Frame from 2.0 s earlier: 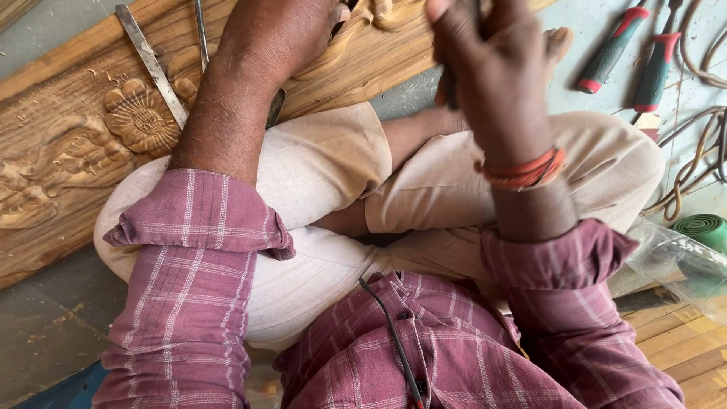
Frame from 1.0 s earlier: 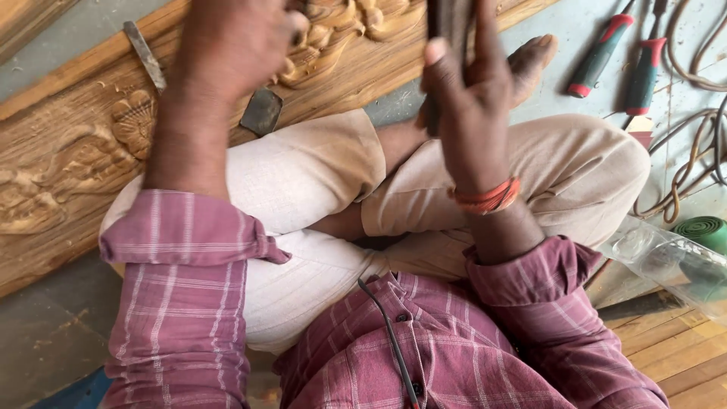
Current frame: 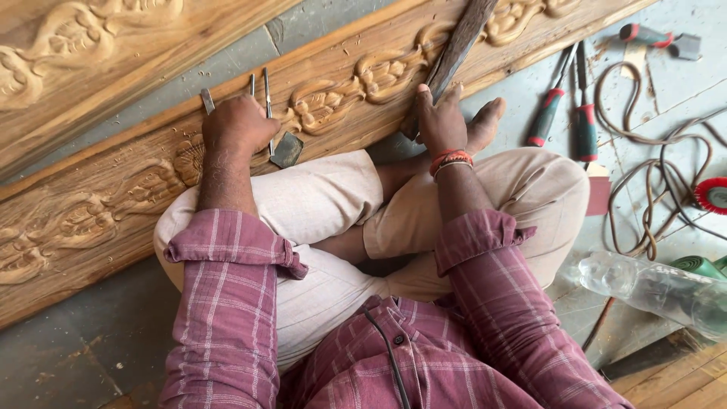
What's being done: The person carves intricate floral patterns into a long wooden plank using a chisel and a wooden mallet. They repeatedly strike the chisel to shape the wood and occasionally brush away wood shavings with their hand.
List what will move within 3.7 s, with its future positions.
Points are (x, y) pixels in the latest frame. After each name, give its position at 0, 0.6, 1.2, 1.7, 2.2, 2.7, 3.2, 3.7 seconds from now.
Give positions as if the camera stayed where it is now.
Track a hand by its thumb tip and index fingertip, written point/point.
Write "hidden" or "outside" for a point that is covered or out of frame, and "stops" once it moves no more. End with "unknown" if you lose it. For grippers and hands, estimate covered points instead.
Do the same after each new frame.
dark wooden mallet stick: (457, 51) (450, 50) (433, 43) stops
small dark piece of sandpaper: (286, 150) (286, 150) (286, 152) (325, 90) (318, 82) (304, 77) (318, 91) (323, 113)
left hand: (281, 126)/(261, 124) (232, 110)/(229, 111) (236, 73)/(232, 76) (318, 97)/(316, 92) (303, 84)/(306, 79) (295, 75)/(297, 79) (304, 91)/(290, 73) (272, 63)/(255, 65)
right hand: (423, 87)/(463, 84) (423, 88)/(422, 78) (295, 166)/(285, 157) (329, 79)/(327, 80) (323, 78)/(319, 64) (308, 91)/(306, 83) (327, 90)/(325, 86) (322, 110)/(324, 115)

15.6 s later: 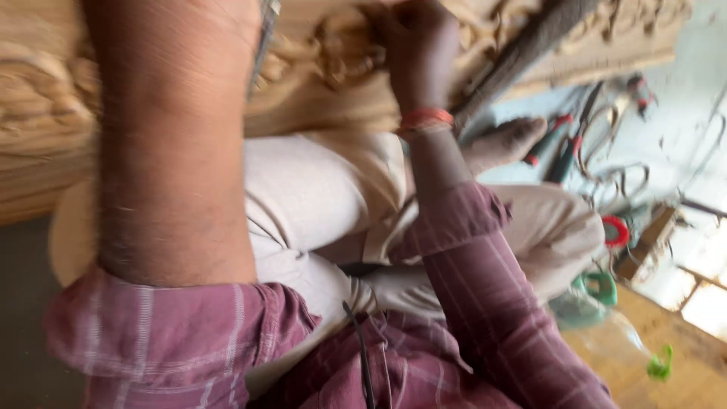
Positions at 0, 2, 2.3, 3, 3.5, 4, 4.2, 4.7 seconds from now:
dark wooden mallet stick: (523, 55) (523, 55) (523, 55) (544, 27) outside outside outside outside
flat steel chisel: hidden (242, 53) (242, 53) outside outside outside stops
right hand: (365, 1)/(379, 15) (398, 62)/(410, 67) (497, 66)/(499, 59) (532, 28)/(548, 18) outside (547, 1)/outside (537, 6)/outside (492, 39)/outside

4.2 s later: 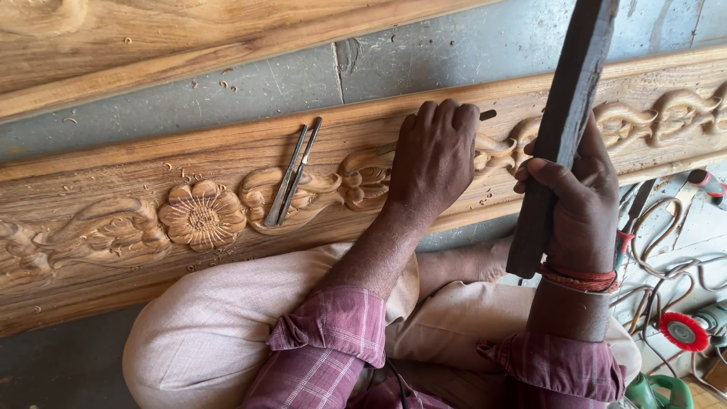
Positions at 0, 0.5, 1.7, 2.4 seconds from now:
dark wooden mallet stick: (563, 131) (513, 146) (578, 154) (507, 213)
flat steel chisel: (457, 125) (456, 123) (393, 131) (307, 179)
left hand: (465, 128)/(465, 127) (462, 125)/(463, 125) (393, 97)/(387, 77) (294, 153)/(284, 140)
right hand: (534, 165)/(560, 102) (490, 184)/(540, 113) (540, 170)/(606, 116) (472, 232)/(531, 149)

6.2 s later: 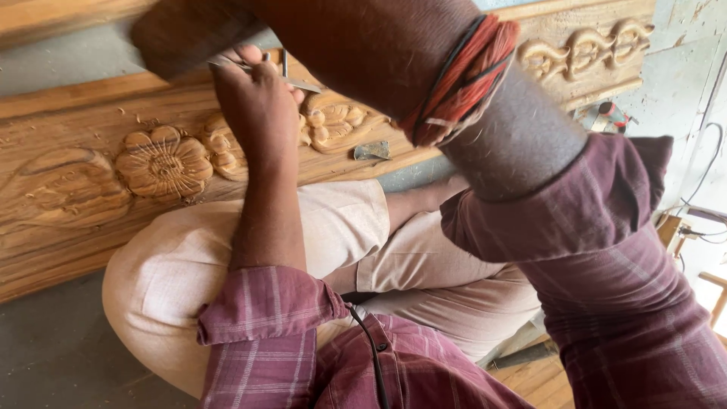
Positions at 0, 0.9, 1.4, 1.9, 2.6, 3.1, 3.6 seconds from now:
dark wooden mallet stick: (210, 25) (221, 38) (224, 37) (173, 30) (369, 14) (503, 64) (508, 71)
flat steel chisel: (270, 75) (277, 75) (289, 79) (261, 67) (298, 77) (217, 96) hidden
left hand: (260, 60)/(261, 54) (268, 60)/(270, 53) (271, 61)/(279, 57) (260, 59)/(261, 47) (280, 46)/(287, 56) (236, 105)/(215, 91) (265, 117)/(232, 99)
right hand: (304, 27)/(279, 1) (314, 48)/(297, 24) (322, 54)/(307, 31) (332, 56)/(320, 35) (400, 43)/(378, 5) (500, 99)/(523, 67) (498, 89)/(525, 61)

